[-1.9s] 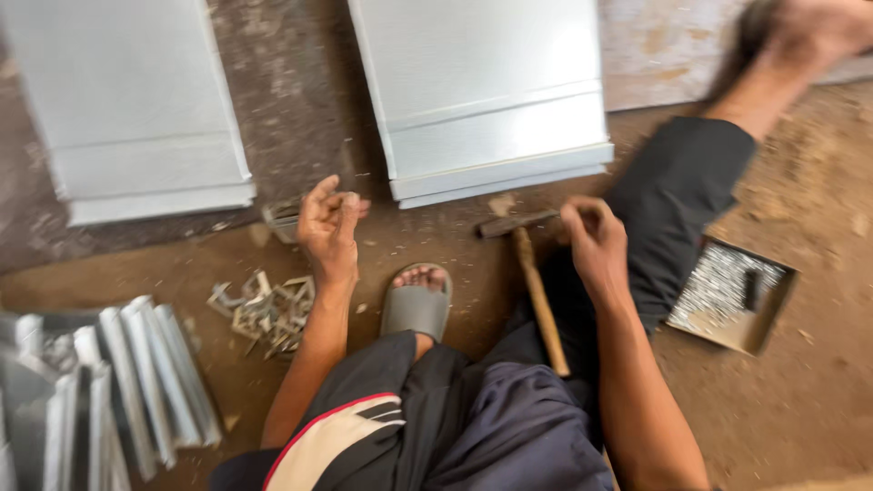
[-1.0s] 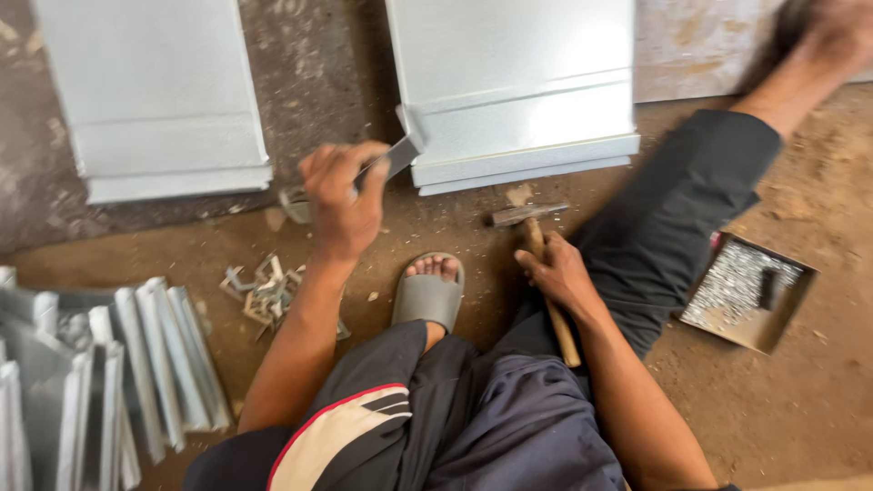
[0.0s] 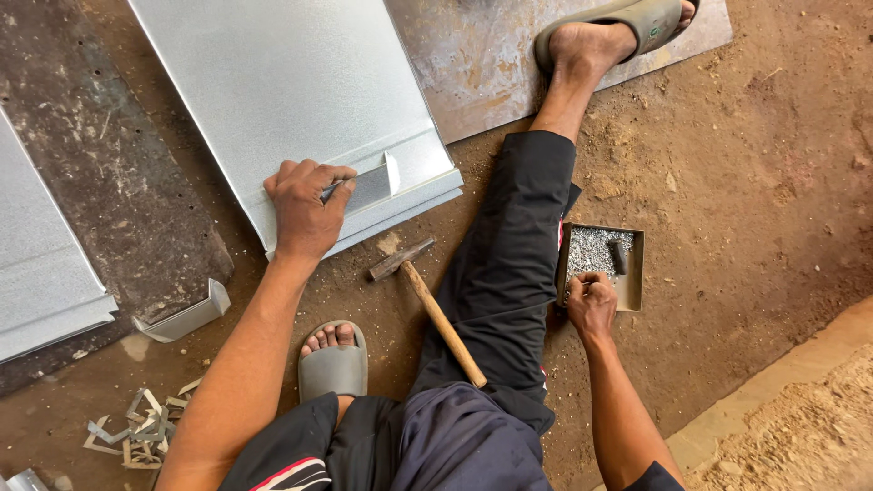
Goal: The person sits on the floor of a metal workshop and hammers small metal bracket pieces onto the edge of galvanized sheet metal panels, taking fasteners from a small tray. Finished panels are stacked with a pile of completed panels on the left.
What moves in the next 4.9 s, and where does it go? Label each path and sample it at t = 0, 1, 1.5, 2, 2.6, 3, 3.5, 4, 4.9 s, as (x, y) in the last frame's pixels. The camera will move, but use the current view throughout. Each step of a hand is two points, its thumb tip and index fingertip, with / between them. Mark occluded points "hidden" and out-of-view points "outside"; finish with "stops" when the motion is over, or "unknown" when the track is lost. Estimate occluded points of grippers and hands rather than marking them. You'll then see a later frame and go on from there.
wooden-handled hammer: (426, 300) (426, 300) (426, 300) (426, 300) (426, 300) (445, 304) (433, 243) (451, 251) (468, 237)
galvanized sheet metal panel: (293, 106) (293, 106) (293, 106) (293, 106) (301, 145) stops
bent metal handle bracket: (364, 185) (351, 189) (363, 181) (353, 185) (360, 179) (360, 195) (355, 199) stops
left hand: (353, 183)/(354, 177) (410, 266)/(407, 245) (369, 209)/(372, 165) (352, 215)/(356, 167) (357, 226)/(345, 155) (358, 231)/(360, 179) (401, 232)/(361, 180) stops
right hand: (576, 278)/(579, 279) (443, 247)/(439, 243) (427, 228)/(427, 221) (405, 237)/(403, 235) (409, 241)/(418, 223) (447, 334)/(452, 328) (441, 276)/(449, 298) (443, 280)/(446, 296) (448, 277)/(446, 303)

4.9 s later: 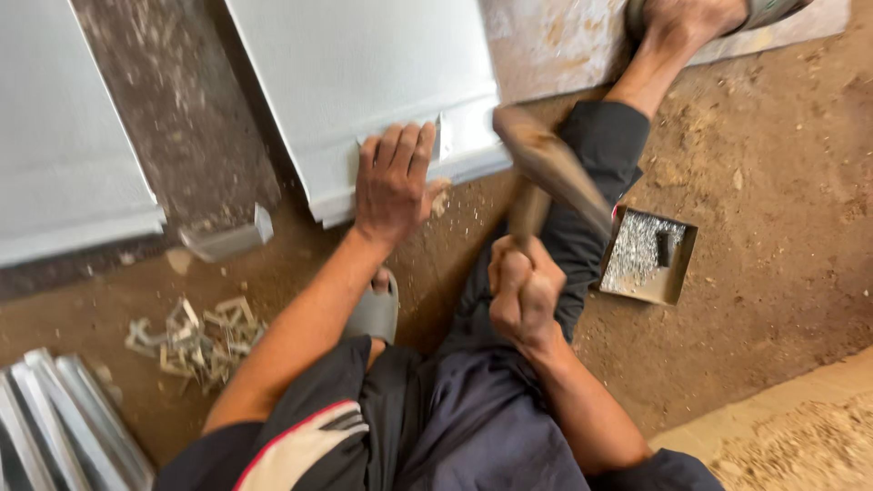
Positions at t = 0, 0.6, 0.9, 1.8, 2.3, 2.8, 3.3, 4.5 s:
wooden-handled hammer: (532, 202) (489, 184) (471, 194) (492, 179) (457, 254) stops
left hand: (449, 186)/(427, 123) (447, 186)/(426, 125) (452, 183)/(427, 123) (422, 144)/(416, 136) (415, 146)/(410, 142) (416, 145)/(409, 146) (420, 187)/(416, 121) (410, 193)/(423, 131)
right hand: (504, 240)/(496, 266) (493, 235)/(490, 256) (486, 237)/(486, 258) (500, 207)/(498, 245) (552, 250)/(564, 234) (627, 257)/(629, 258) (615, 239)/(619, 232) (451, 274)/(468, 260)

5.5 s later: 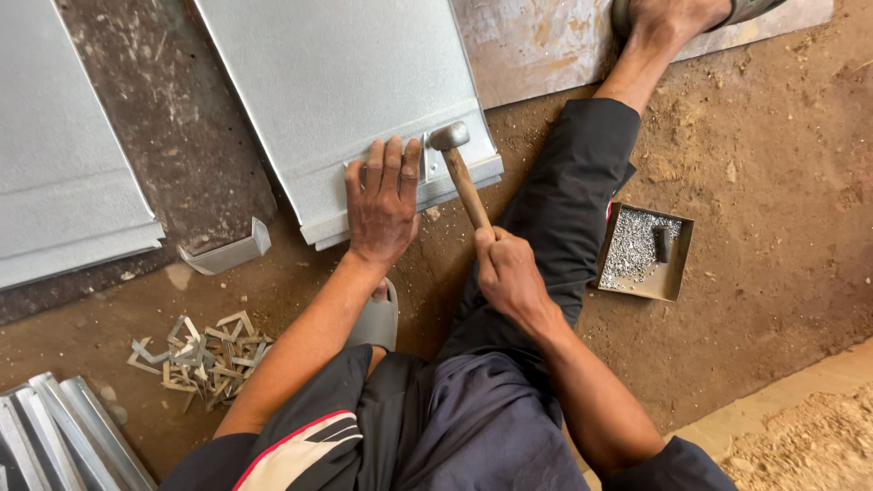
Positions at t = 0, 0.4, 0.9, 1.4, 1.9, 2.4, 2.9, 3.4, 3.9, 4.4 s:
wooden-handled hammer: (465, 188) (476, 180) (464, 185) (502, 184) (523, 244) (471, 261) stops
galvanized sheet metal panel: (349, 101) (349, 101) (349, 101) (349, 101) (349, 101) (349, 101) (349, 101) (385, 80) (396, 74) (420, 80)
bent metal handle bracket: (409, 164) (408, 159) (392, 159) (399, 159) (391, 167) (440, 149) (445, 138) (450, 128) stops
left hand: (404, 191)/(411, 140) (404, 191)/(412, 141) (405, 186)/(411, 140) (407, 184)/(410, 139) (404, 183)/(411, 137) (402, 184)/(418, 137) (425, 178)/(433, 121) (388, 214)/(386, 181) (412, 204)/(402, 171) (421, 201)/(407, 168)
right hand: (484, 238)/(488, 260) (491, 231)/(487, 264) (486, 232)/(484, 254) (500, 247)/(500, 269) (527, 283)/(532, 321) (578, 250)/(581, 239) (626, 252)/(631, 250) (603, 236)/(599, 229) (436, 219)/(436, 213) (451, 195)/(463, 173)

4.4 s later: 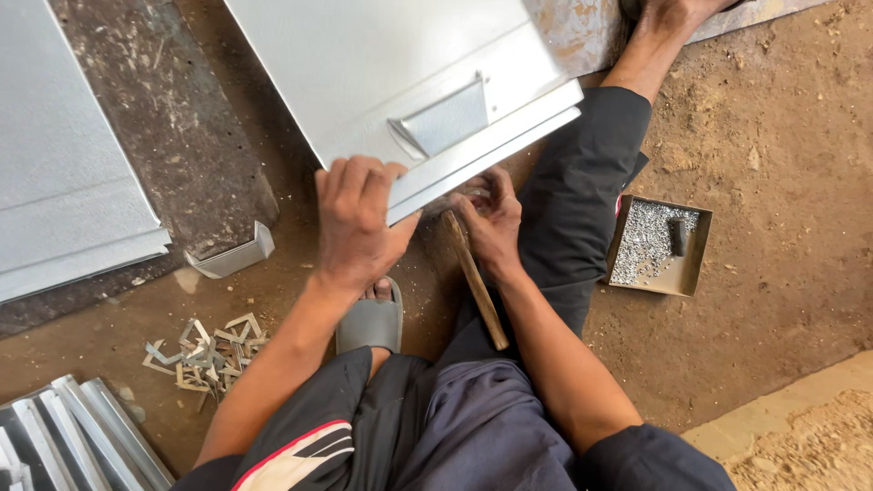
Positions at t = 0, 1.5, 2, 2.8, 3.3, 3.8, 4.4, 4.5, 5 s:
wooden-handled hammer: (467, 259) (450, 210) (463, 223) (454, 203) (449, 198) (485, 215) (460, 259) (455, 249) (473, 250)
galvanized sheet metal panel: (402, 82) (338, 93) stops
bent metal handle bracket: (443, 119) (436, 130) (439, 131) (437, 127) (435, 129) (441, 128) (433, 132) (431, 131) (446, 131)
left hand: (418, 201)/(401, 169) (440, 121)/(439, 117) (443, 120)/(441, 116) (439, 120)/(438, 115) (440, 121)/(438, 112) (440, 121)/(438, 110) (436, 120)/(432, 106) stops
right hand: (453, 193)/(464, 170) (485, 246)/(495, 264) (488, 246)/(494, 263) (486, 240)/(478, 261) (487, 240)/(488, 260) (496, 247)/(495, 272) (457, 283)/(477, 301) (457, 265)/(474, 266) (631, 256)/(641, 252)

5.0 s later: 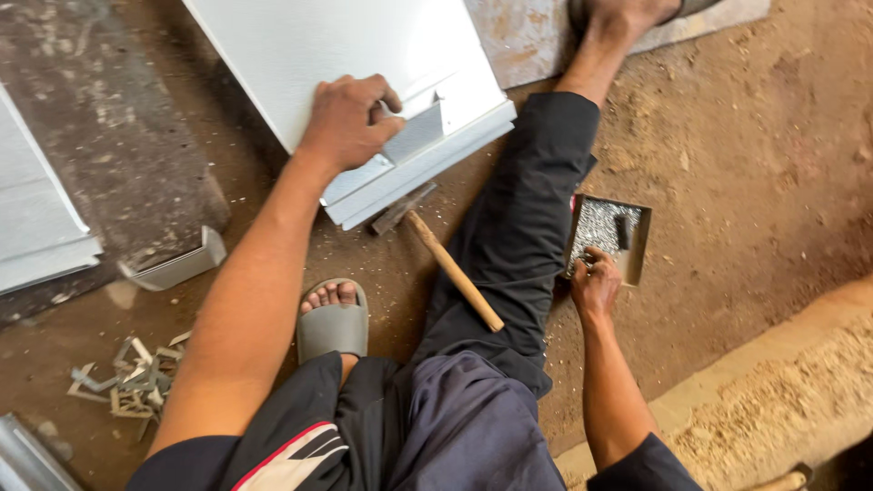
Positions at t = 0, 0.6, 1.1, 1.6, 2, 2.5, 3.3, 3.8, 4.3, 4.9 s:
wooden-handled hammer: (436, 251) (436, 251) (436, 251) (429, 248) (465, 221) (428, 200) (418, 191) (411, 189) (456, 216) (426, 187)
galvanized sheet metal panel: (355, 79) (354, 74) (378, 68) (354, 78) (364, 85) (370, 92) (370, 83) (366, 76) (376, 87) (364, 57)
left hand: (395, 123)/(391, 112) (367, 200)/(372, 172) (373, 195)/(370, 160) (381, 208)/(385, 178) (385, 210)/(387, 179) (381, 207)/(386, 181) stops
right hand: (580, 254)/(589, 250) (516, 225)/(512, 221) (403, 198)/(402, 193) (432, 278)/(443, 268) (476, 271)/(476, 288) (443, 232)/(457, 252) (445, 232)/(450, 260) (445, 237)/(446, 253) (452, 246)/(454, 261) (448, 222)/(451, 251)

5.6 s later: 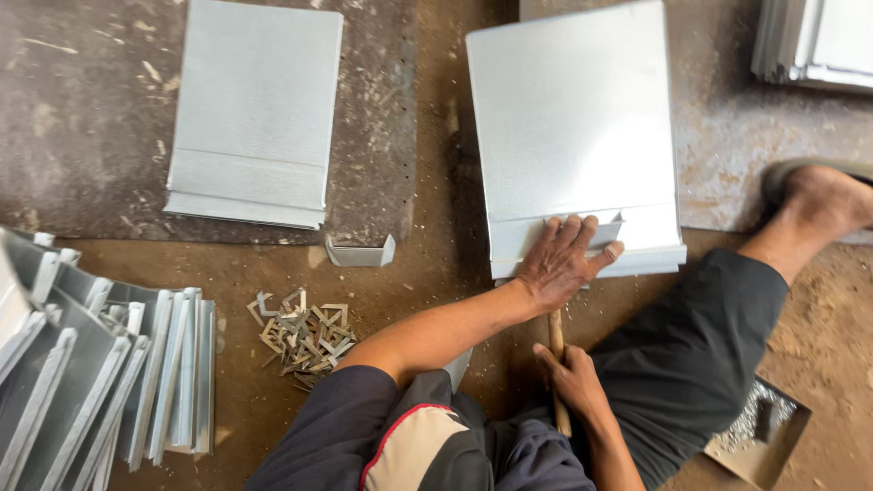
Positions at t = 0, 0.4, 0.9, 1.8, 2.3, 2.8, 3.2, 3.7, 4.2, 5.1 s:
wooden-handled hammer: (557, 336) (558, 327) (552, 316) (555, 330) (559, 335) (571, 353) stops
galvanized sheet metal panel: (576, 143) (198, 131) outside outside outside outside outside outside outside hidden
galvanized sheet metal panel: (256, 113) (256, 113) (256, 113) (256, 113) (253, 130) (391, 146) (550, 165) (562, 186) (571, 186) (571, 186)
bent metal handle bracket: (360, 254) (360, 254) (360, 254) (360, 254) (360, 254) (360, 254) (360, 254) (360, 254) (363, 259) (559, 222)
left hand: (585, 261)/(628, 238) (168, 226)/(89, 175) outside (244, 258)/(231, 237) (274, 209)/(272, 207) unknown
right hand: (538, 344)/(550, 373) (545, 343)/(549, 363) (541, 335)/(542, 342) (545, 344)/(543, 355) (547, 353)/(549, 369) (574, 342)/(581, 327) (583, 303)/(572, 293) (615, 275)/(602, 281) (569, 329)/(569, 328) (592, 334)/(593, 334)

